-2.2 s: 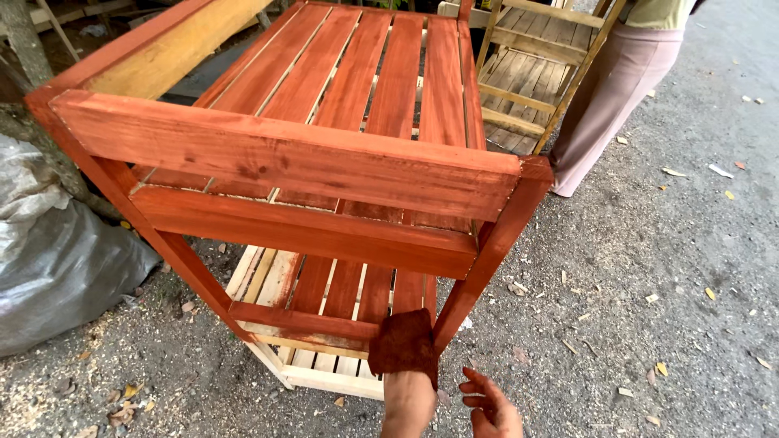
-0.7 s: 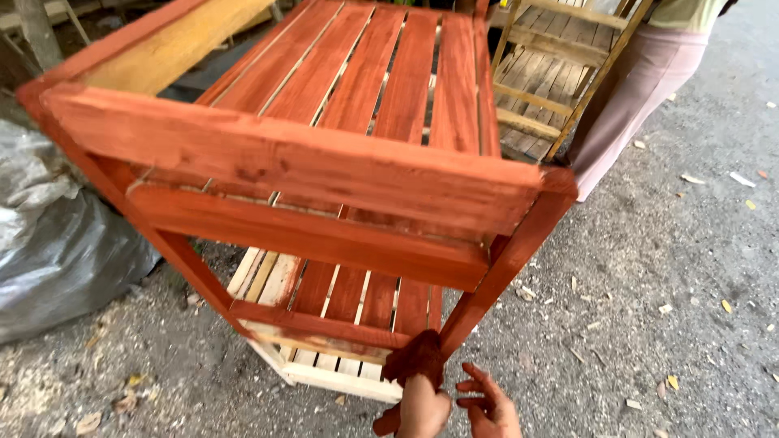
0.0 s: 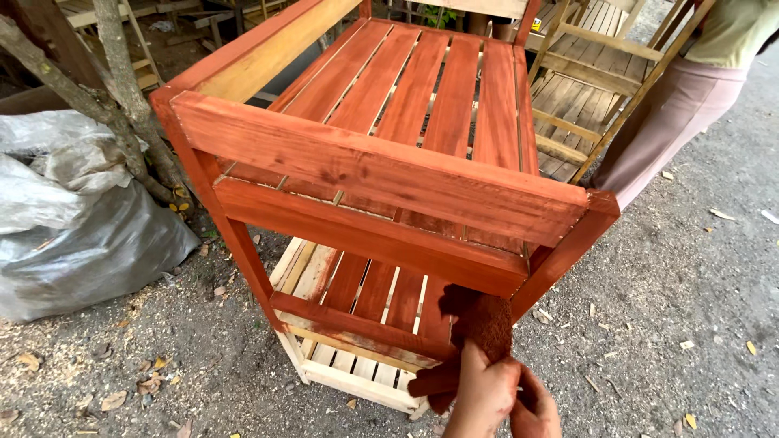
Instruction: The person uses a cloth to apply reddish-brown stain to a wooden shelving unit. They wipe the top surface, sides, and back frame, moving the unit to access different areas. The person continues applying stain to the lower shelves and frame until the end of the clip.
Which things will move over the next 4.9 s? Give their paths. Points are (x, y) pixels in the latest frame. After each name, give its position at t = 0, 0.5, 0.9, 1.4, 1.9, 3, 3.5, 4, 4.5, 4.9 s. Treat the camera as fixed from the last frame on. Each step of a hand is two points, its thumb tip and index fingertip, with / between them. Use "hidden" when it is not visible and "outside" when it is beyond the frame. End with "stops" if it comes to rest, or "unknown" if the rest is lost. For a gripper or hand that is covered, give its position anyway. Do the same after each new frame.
reddish-brown stained cloth: (472, 335) (450, 358) (444, 353) (460, 327) (446, 324) (347, 336) (268, 312) (275, 269) (311, 252) (340, 254)
left hand: (509, 362)/(502, 331) (471, 389)/(469, 387) (476, 379)/(460, 365) (498, 335)/(496, 345) (466, 347)/(460, 348) (334, 338)/(350, 324) (252, 293)/(279, 276) (240, 263)/(247, 242) (287, 240)/(282, 238) (338, 234)/(351, 240)
right hand: (504, 389)/(508, 359) (513, 398)/(507, 358) (530, 414)/(521, 369) (510, 391)/(506, 351) (504, 367)/(501, 334) (375, 334)/(355, 290) (305, 333)/(313, 288) (308, 279)/(322, 263) (327, 247)/(350, 244) (331, 238)/(357, 230)

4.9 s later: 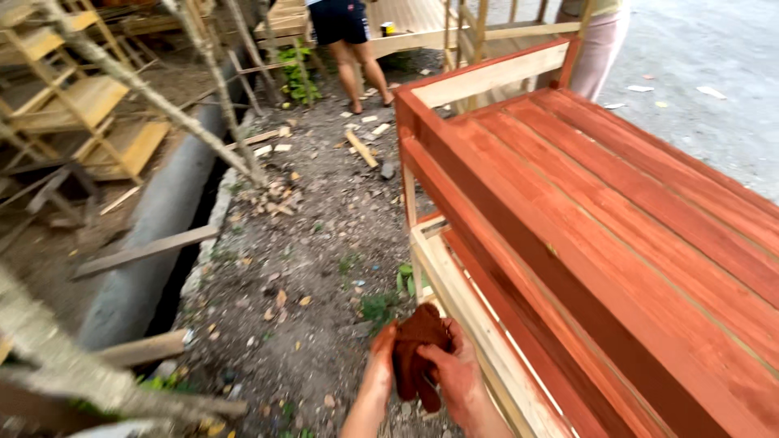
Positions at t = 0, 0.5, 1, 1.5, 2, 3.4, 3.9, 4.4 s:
reddish-brown stained cloth: (417, 350) (429, 328) (434, 305) (459, 322) (463, 358) (480, 334) (474, 329) (465, 317)
left hand: (389, 330)/(395, 323) (410, 310)/(406, 311) (416, 273)/(410, 276) (452, 296)/(445, 292) (462, 329)/(454, 327) unknown
right hand: (424, 349)/(431, 321) (449, 312)/(449, 308) (464, 311)/(475, 310) (487, 322)/(499, 327) (496, 353)/(506, 346) (498, 323)/(503, 337) (498, 320)/(517, 336) (460, 319)/(491, 314)

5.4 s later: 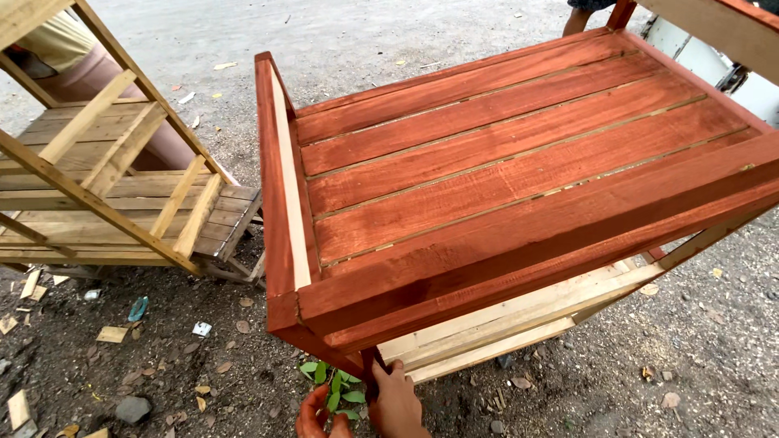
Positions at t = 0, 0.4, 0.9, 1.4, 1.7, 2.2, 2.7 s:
reddish-brown stained cloth: (371, 371) (379, 382) (375, 403) (368, 398) (372, 393) (367, 389) (367, 388)
left hand: (339, 416)/(323, 392) (340, 425)/(326, 401) outside/(327, 417) outside/(329, 420) (355, 436)/(341, 422) outside/(335, 426) (343, 437)/(329, 426)
right hand: (374, 403)/(371, 361) (380, 419)/(373, 376) (376, 424)/(371, 395) (369, 416)/(368, 383) (373, 416)/(374, 387) (370, 409)/(366, 378) (368, 407)/(367, 381)

